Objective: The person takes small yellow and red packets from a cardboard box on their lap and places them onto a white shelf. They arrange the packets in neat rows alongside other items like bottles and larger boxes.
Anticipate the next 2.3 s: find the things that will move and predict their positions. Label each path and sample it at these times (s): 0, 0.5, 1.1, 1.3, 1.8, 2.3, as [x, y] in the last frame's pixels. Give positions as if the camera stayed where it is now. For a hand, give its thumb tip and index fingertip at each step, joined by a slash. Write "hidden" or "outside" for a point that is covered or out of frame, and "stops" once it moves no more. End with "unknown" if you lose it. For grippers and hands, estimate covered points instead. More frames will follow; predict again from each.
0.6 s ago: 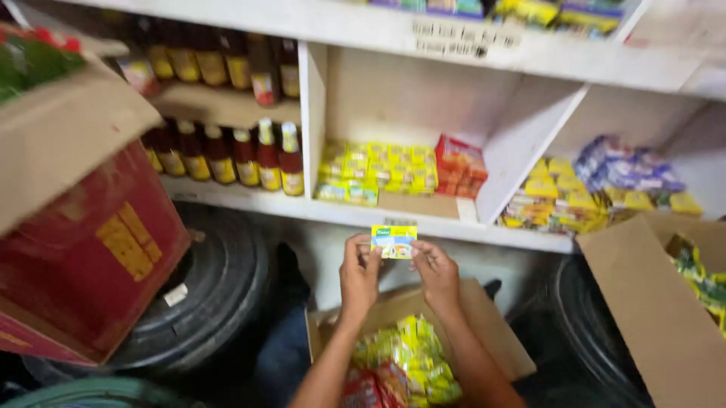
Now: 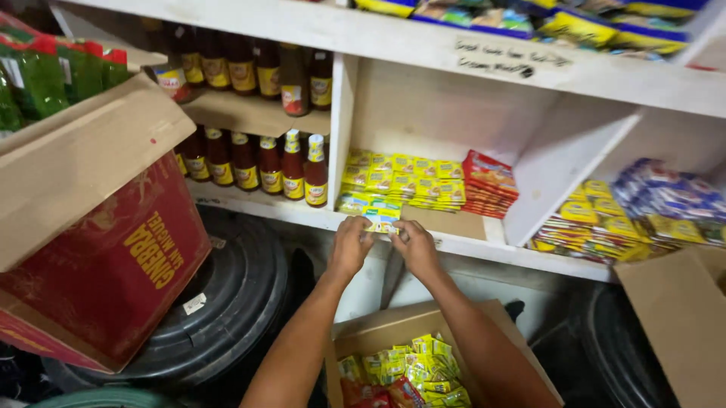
yellow and blue seasoning packet: [382, 221] [361, 202] [353, 200] [352, 202] [349, 205] hidden
left hand: [371, 233]/[367, 223] [351, 219]/[353, 213] [356, 217]/[349, 209] [354, 217]/[350, 211] [354, 233]/[351, 218] [373, 318]/[371, 311]
right hand: [391, 235]/[396, 222] [371, 210]/[374, 205] [367, 207]/[367, 200] [368, 209]/[369, 201] [393, 223]/[397, 215] [423, 356]/[425, 356]

